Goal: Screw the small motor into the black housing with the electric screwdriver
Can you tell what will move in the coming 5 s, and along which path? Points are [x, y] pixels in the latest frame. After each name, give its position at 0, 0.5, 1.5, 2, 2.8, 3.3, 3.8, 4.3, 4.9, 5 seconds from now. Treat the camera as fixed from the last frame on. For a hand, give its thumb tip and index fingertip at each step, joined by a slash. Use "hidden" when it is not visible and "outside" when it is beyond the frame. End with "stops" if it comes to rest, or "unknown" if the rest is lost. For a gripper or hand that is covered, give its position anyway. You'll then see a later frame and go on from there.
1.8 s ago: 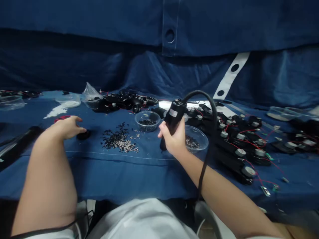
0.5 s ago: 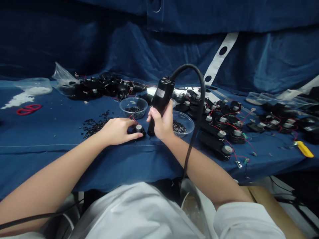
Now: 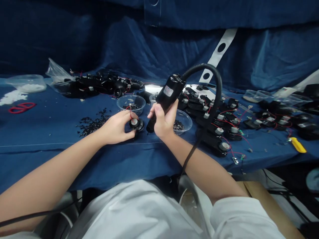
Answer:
black corded electric screwdriver: [165, 101] [167, 101] [164, 100] [161, 103] [158, 101] stops
round black housing with small silver motor and red wire: [135, 125] [140, 130] [141, 135] stops
left hand: [134, 130]/[137, 122] [142, 132]/[142, 129] [132, 133]/[141, 129] [133, 135]/[141, 130] [111, 129]/[116, 131] [103, 117]/[105, 117] [103, 117]/[107, 117] [109, 120]/[110, 120] [117, 121]/[118, 122] [119, 122]/[119, 123]
right hand: [156, 105]/[162, 101] [156, 105]/[162, 99] [164, 107]/[169, 100] [156, 104]/[166, 92] [152, 102]/[165, 80] [146, 106]/[163, 81] [148, 106]/[165, 80] stops

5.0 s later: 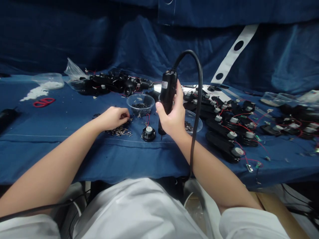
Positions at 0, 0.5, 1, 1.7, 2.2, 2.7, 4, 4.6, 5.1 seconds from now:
black corded electric screwdriver: [166, 100] [166, 100] [173, 100] [185, 101] [184, 99] [183, 97] stops
left hand: [128, 119]/[128, 120] [132, 121]/[133, 120] [137, 122]/[137, 124] [142, 128]/[143, 126] [144, 132]/[145, 130] [144, 129]/[145, 127] [147, 130]/[147, 133] [144, 131]/[147, 133] [144, 129]/[146, 133]

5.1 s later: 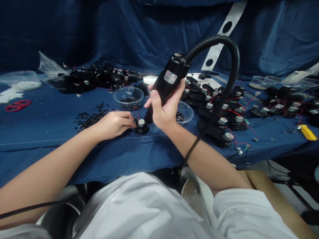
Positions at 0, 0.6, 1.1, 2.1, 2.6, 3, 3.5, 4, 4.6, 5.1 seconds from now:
black corded electric screwdriver: [167, 86] [167, 85] [167, 85] [164, 78] [162, 79] [159, 83] [159, 84] [158, 84] [182, 84] [185, 87]
left hand: [133, 124]/[136, 129] [135, 126]/[136, 130] [130, 127]/[130, 128] [138, 129]/[139, 133] [134, 128]/[136, 131] [107, 113]/[106, 114] [111, 118]/[114, 119] [114, 119]/[115, 120] [122, 119]/[123, 119] [140, 126]/[138, 127]
right hand: [153, 95]/[177, 69] [151, 93]/[174, 70] [152, 95]/[176, 70] [153, 83]/[173, 58] [149, 88]/[173, 59] [145, 91]/[165, 63] [145, 92]/[165, 63] [143, 92]/[162, 63] [179, 78]/[187, 68] [192, 79]/[189, 70]

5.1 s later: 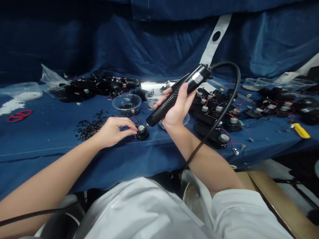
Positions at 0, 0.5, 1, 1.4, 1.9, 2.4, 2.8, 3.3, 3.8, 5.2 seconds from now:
black corded electric screwdriver: [179, 94] [179, 96] [181, 95] [176, 94] [173, 92] [184, 88] [182, 87] stops
left hand: [139, 132]/[137, 133] [143, 133]/[140, 133] [145, 134]/[142, 130] [144, 133]/[141, 128] [130, 122]/[130, 113] [132, 117]/[130, 112] [136, 123]/[135, 120] [136, 131]/[138, 124] [135, 122]/[138, 120] [136, 123]/[137, 119]
right hand: [185, 86]/[182, 79] [188, 86]/[182, 82] [189, 85]/[184, 83] [180, 87]/[179, 78] [180, 84]/[177, 82] [199, 80]/[194, 77] [195, 77]/[192, 79] [193, 78]/[191, 77] [193, 77]/[189, 78] [191, 80]/[189, 75]

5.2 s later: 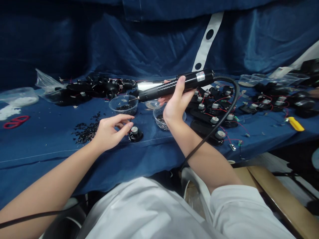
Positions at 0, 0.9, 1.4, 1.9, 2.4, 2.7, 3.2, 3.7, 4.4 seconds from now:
black corded electric screwdriver: [175, 86] [177, 86] [177, 86] [175, 86] [176, 86] [176, 86] [176, 85] [180, 84] [182, 84]
round black housing with small silver motor and red wire: [135, 134] [136, 132] [138, 127] [137, 126] [138, 126] [138, 126] [137, 125] stops
left hand: [133, 124]/[134, 119] [137, 140]/[144, 140] [134, 130]/[137, 128] [136, 130]/[139, 131] [136, 131]/[139, 132] [136, 131]/[139, 131] [136, 129]/[138, 129] [134, 128]/[137, 126] [135, 128]/[135, 128]
right hand: [185, 78]/[183, 74] [186, 74]/[183, 77] [185, 79]/[183, 73] [184, 76]/[182, 77] [183, 77]/[179, 74] [183, 77]/[178, 76] [184, 76]/[182, 75] [188, 71]/[186, 76] [188, 75]/[187, 70]

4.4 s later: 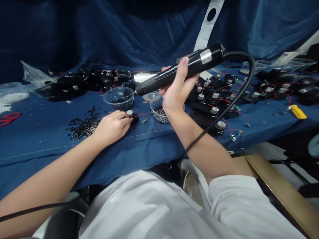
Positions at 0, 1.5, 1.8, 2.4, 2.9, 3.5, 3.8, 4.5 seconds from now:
black corded electric screwdriver: [179, 71] [169, 76] [168, 76] [168, 77] [167, 78] [164, 80] [164, 82] [156, 85]
right hand: [186, 60]/[184, 54] [167, 61]/[164, 68] [164, 63]/[161, 69] [165, 65]/[162, 68] [159, 75]/[161, 70] [157, 78]/[161, 75] [154, 81]/[159, 74] [144, 84]/[149, 77]

